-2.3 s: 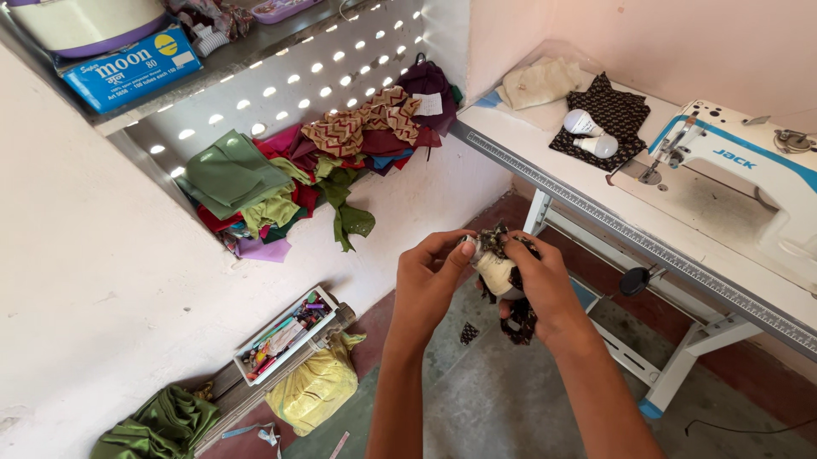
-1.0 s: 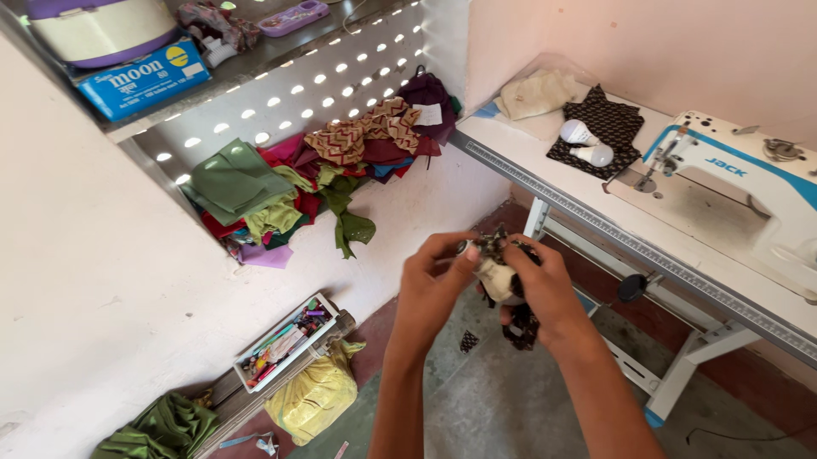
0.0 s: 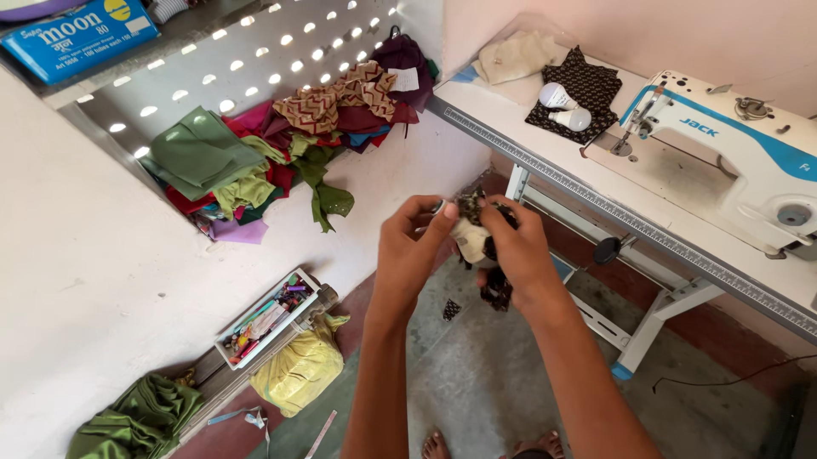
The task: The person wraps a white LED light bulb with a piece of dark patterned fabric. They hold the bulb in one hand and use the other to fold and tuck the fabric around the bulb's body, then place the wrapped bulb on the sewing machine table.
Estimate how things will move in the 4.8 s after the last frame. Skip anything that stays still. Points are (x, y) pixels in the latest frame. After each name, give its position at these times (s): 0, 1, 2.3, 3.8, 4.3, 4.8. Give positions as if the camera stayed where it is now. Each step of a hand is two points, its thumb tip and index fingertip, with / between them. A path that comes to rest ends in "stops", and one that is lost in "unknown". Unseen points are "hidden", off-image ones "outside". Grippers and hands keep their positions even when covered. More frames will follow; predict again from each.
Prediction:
yellowed white LED bulb: (468, 237) (472, 236) (507, 177) (555, 74) (550, 98) (542, 112)
dark patterned fabric scrap: (490, 250) (491, 247) (521, 160) (565, 60) (561, 86) (550, 99)
left hand: (451, 208)/(452, 207) (457, 208)/(457, 202) (500, 137)/(485, 150) (563, 46)/(547, 57) (563, 74)/(547, 85) (556, 86)/(548, 91)
right hand: (482, 202)/(469, 215) (485, 201)/(471, 217) (519, 141)/(503, 147) (567, 55)/(562, 54) (562, 88)/(561, 79) (553, 93)/(555, 101)

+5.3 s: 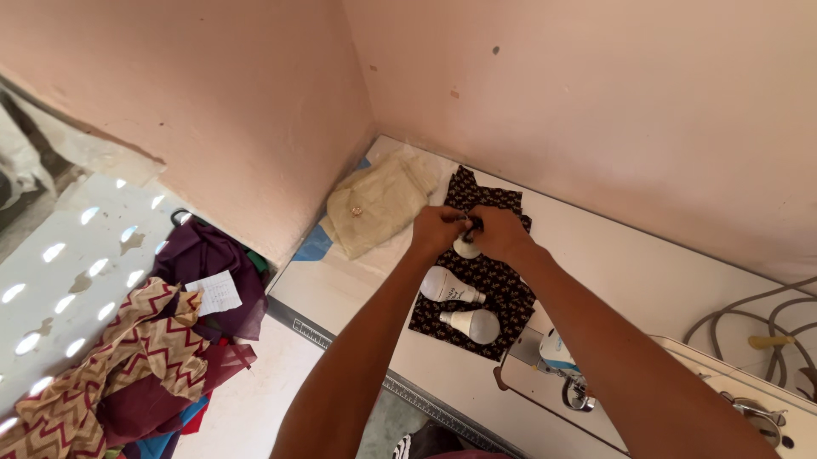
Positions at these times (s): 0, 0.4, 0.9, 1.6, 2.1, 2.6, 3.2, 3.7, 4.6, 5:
yellowed white LED bulb: (466, 245) (469, 243) (470, 245) (448, 242) stops
dark patterned fabric scrap: (474, 227) (472, 236) (473, 245) (483, 249) (501, 243) (472, 238) (437, 261) (348, 384) outside outside
white LED bulb: (474, 325) (474, 325) (474, 325) (485, 296) (482, 277) (444, 205) (356, 302) outside outside outside
left hand: (471, 223)/(466, 215) (469, 239)/(467, 227) (467, 250)/(466, 229) (487, 329)/(493, 287) (494, 311)/(484, 273) (455, 202)/(447, 194) (404, 223)/(412, 212) (290, 352)/(317, 321) outside/(279, 420) outside/(270, 426)
right hand: (472, 235)/(472, 223) (473, 249)/(470, 229) (482, 260)/(474, 236) (494, 255)/(486, 243) (500, 240)/(498, 232) (478, 211)/(462, 226) (445, 237)/(428, 251) (323, 375)/(338, 386) (309, 452)/(315, 446) outside/(310, 450)

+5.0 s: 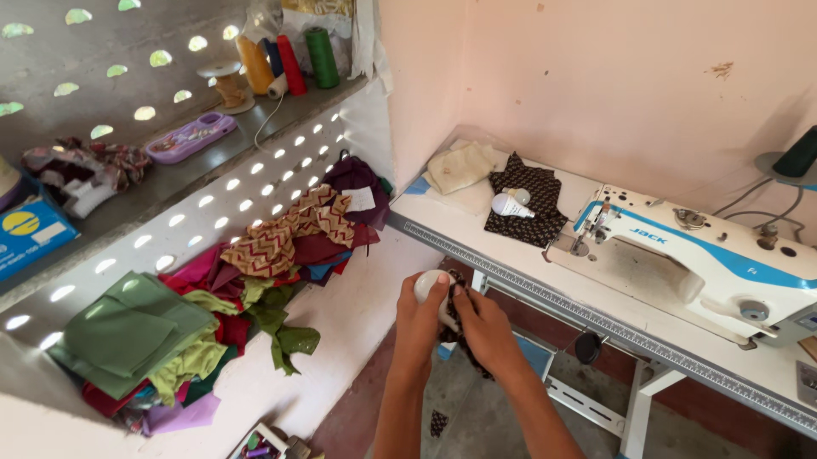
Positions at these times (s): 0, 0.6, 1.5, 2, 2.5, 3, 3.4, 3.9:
dark patterned fabric scrap: (454, 316) (469, 303) (478, 291) (480, 270) (486, 294) (491, 303) stops
white LED bulb: (433, 291) (436, 282) (444, 269) (458, 266) (449, 268) (454, 275) (462, 278) (463, 278)
left hand: (440, 275)/(435, 272) (442, 268)/(438, 262) (444, 256)/(438, 241) (460, 266)/(452, 241) (444, 261)/(442, 250) (459, 273)/(446, 257) (470, 279)/(455, 255) (469, 284)/(458, 255)
right hand: (458, 289)/(453, 300) (462, 275)/(452, 283) (473, 256)/(465, 278) (484, 249)/(482, 252) (475, 275)/(470, 282) (471, 305)/(471, 297) (475, 305)/(479, 302) (478, 305)/(478, 300)

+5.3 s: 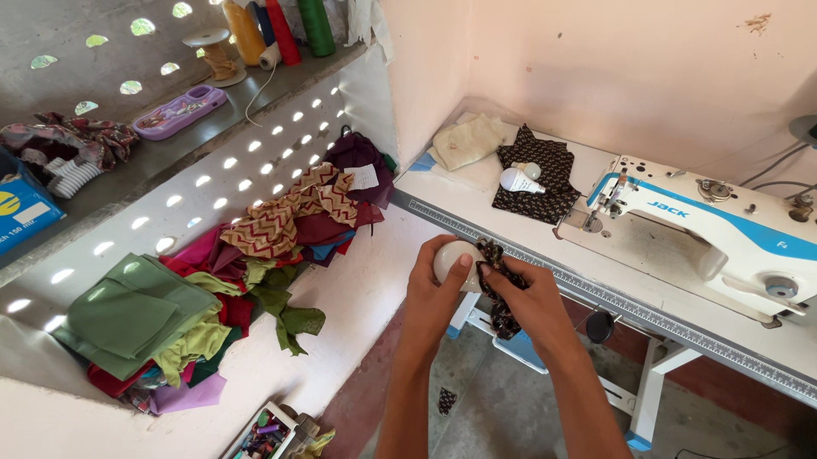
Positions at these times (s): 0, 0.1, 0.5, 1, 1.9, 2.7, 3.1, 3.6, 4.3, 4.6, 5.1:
dark patterned fabric scrap: (500, 286) (501, 288) (500, 286) (500, 282) (504, 295) (502, 291) (501, 287) (501, 288) (499, 291) (499, 310) (495, 297)
right hand: (485, 270)/(480, 276) (482, 271)/(477, 273) (487, 267)/(482, 270) (486, 254)/(479, 258) (483, 261)/(477, 272) (485, 263)/(477, 266) (485, 263)/(478, 269) (483, 265)/(477, 266) (482, 272)/(475, 262) (479, 269)/(471, 283) (483, 267)/(476, 272)

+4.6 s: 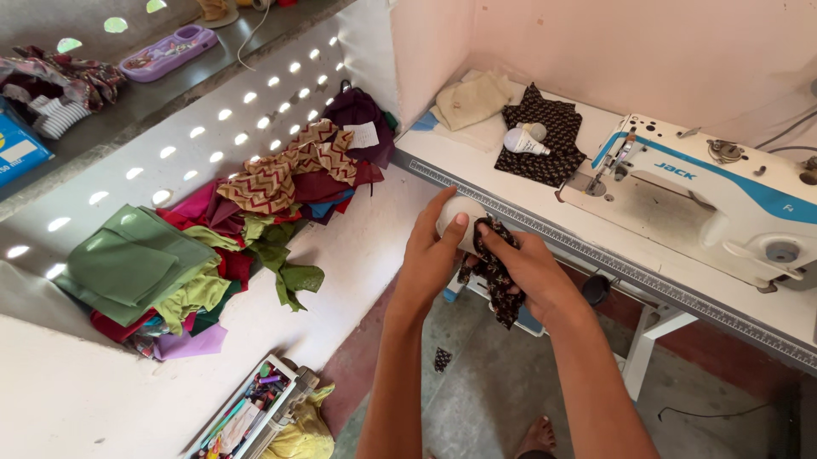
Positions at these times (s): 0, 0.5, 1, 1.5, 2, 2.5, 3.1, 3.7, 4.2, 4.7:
dark patterned fabric scrap: (498, 270) (495, 257) (492, 255) (486, 253) (484, 250) (481, 250) (479, 255) (483, 256) stops
white LED bulb: (462, 223) (461, 220) (456, 217) (449, 218) (446, 216) (443, 217) (441, 220) (446, 214) (442, 211) (438, 217)
left hand: (463, 215)/(456, 190) (461, 211)/(447, 192) (459, 213)/(445, 190) (450, 211)/(439, 193) (445, 210)/(434, 192) (447, 210)/(435, 192) (445, 209)/(437, 192) (453, 211)/(436, 187) (439, 204)/(429, 188) (441, 203)/(428, 191)
right hand: (480, 229)/(471, 244) (484, 227)/(477, 233) (479, 229)/(475, 233) (470, 230)/(467, 234) (465, 229)/(463, 237) (470, 220)/(462, 233) (467, 222)/(458, 240) (470, 223)/(462, 231) (471, 222)/(465, 225) (469, 231)/(464, 219)

